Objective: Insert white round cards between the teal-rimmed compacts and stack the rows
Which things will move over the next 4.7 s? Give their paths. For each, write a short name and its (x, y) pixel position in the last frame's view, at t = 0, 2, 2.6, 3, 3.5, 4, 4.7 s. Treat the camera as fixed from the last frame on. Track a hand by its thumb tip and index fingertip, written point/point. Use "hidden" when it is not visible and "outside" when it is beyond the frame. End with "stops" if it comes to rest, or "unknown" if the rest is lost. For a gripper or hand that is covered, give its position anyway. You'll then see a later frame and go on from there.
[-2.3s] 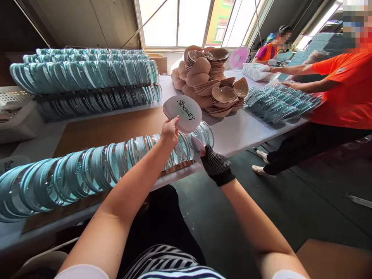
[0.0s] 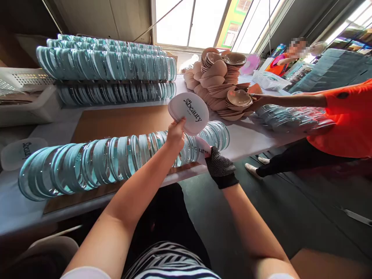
stack of white round cards: (189, 113) (188, 112) (162, 107) (167, 113) (168, 112) (168, 113) (154, 110)
white round card: hidden hidden (214, 140) (200, 163) (188, 147) (183, 151) hidden
left hand: (187, 117)/(184, 111) (186, 117)/(185, 114) (162, 115)/(159, 110) (164, 115)/(162, 112) (164, 115)/(162, 112) (165, 116)/(163, 112) (152, 116)/(150, 111)
right hand: (210, 156)/(213, 154) (211, 126)/(210, 128) (218, 145)/(218, 145) (205, 164)/(208, 161) (193, 153)/(193, 154) (189, 148)/(185, 150) (208, 146)/(213, 143)

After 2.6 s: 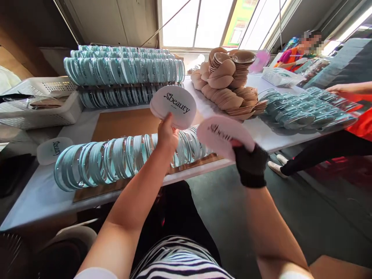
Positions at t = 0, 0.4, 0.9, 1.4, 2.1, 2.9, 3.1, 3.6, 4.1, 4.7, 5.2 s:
stack of white round cards: (174, 107) (178, 112) (179, 111) (179, 112) (167, 109) (165, 114) (165, 115) (164, 114) (131, 110) (151, 138) (154, 140)
white round card: (224, 137) (210, 159) (198, 145) (193, 148) hidden hidden hidden hidden hidden hidden hidden
white round card: hidden hidden hidden hidden (222, 129) (183, 147) (182, 149) hidden hidden hidden hidden
white round card: hidden hidden hidden hidden hidden hidden hidden hidden (190, 132) (174, 132) (177, 138)
left hand: (174, 114)/(171, 110) (176, 114)/(173, 111) (176, 114)/(173, 112) (177, 115)/(174, 111) (165, 115)/(163, 111) (160, 118)/(158, 112) (160, 118)/(158, 113) (160, 118)/(159, 115) (129, 114)/(128, 108) (155, 145)/(161, 143) unknown
right hand: (229, 141)/(229, 142) (216, 160)/(218, 158) (202, 150)/(202, 152) (199, 145)/(195, 148) (219, 142)/(224, 139) (186, 153)/(188, 155) (184, 156)/(183, 156) (184, 125)/(188, 112) (196, 140)/(206, 132) (186, 141)/(194, 127) (188, 147)/(195, 135)

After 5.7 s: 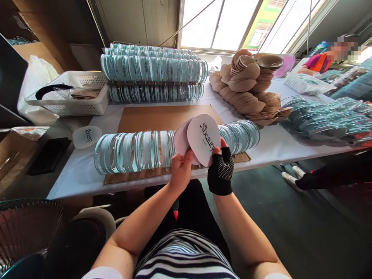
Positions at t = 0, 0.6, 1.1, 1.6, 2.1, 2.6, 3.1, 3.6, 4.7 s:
stack of white round cards: (187, 138) (196, 137) (194, 139) (169, 97) (184, 104) (179, 103) (177, 103) (181, 102) (145, 116)
white round card: (204, 139) (206, 135) (204, 135) (263, 123) (191, 164) (186, 150) (184, 152) hidden hidden
left hand: (191, 150)/(195, 150) (197, 150)/(196, 151) (187, 143)/(186, 146) (172, 111)/(171, 116) (180, 106)/(175, 114) (177, 105)/(173, 114) (174, 106)/(172, 114) (178, 107)/(176, 116) (152, 116)/(146, 108)
right hand: (217, 148)/(219, 138) (222, 144)/(224, 136) (207, 155)/(235, 140) (261, 141)/(269, 136) (196, 165)/(192, 157) (191, 151)/(192, 154) (186, 152)/(185, 154) (202, 120)/(203, 115) (173, 162)/(175, 151)

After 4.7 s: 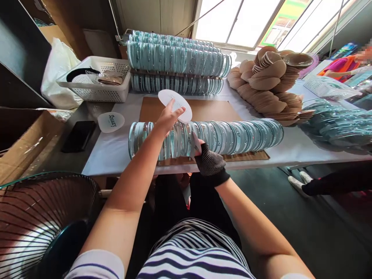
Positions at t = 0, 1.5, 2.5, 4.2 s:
stack of white round cards: (176, 106) (179, 111) (154, 109) (136, 106)
left hand: (185, 107)/(175, 98) (178, 119)/(153, 93) (152, 114)/(150, 99) (134, 112)/(103, 98)
right hand: (199, 154)/(201, 144) (191, 122)/(193, 110) (190, 142)/(192, 142) (214, 122)/(224, 109)

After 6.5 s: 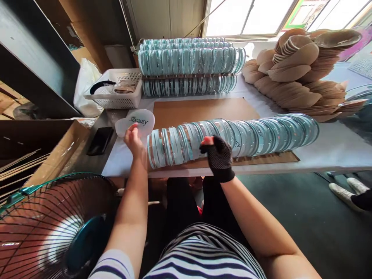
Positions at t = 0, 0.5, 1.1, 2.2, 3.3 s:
stack of white round cards: (135, 124) (165, 131) (168, 136) hidden hidden
white round card: hidden hidden hidden (200, 141) (161, 148)
left hand: (134, 126)/(136, 124) (165, 138)/(134, 117) (161, 140)/(159, 134) (144, 129)/(139, 121) (150, 136)/(151, 125)

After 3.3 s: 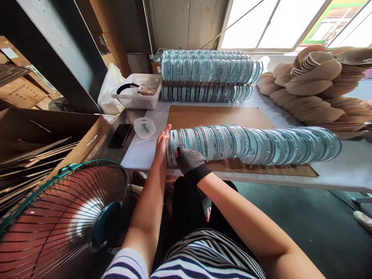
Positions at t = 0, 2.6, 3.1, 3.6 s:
row of teal-rimmed compacts: (245, 145) (243, 135) (232, 96) (227, 102)
left hand: (169, 135)/(170, 125) (179, 132)/(176, 130) (177, 105)/(173, 105) (229, 113)/(226, 102)

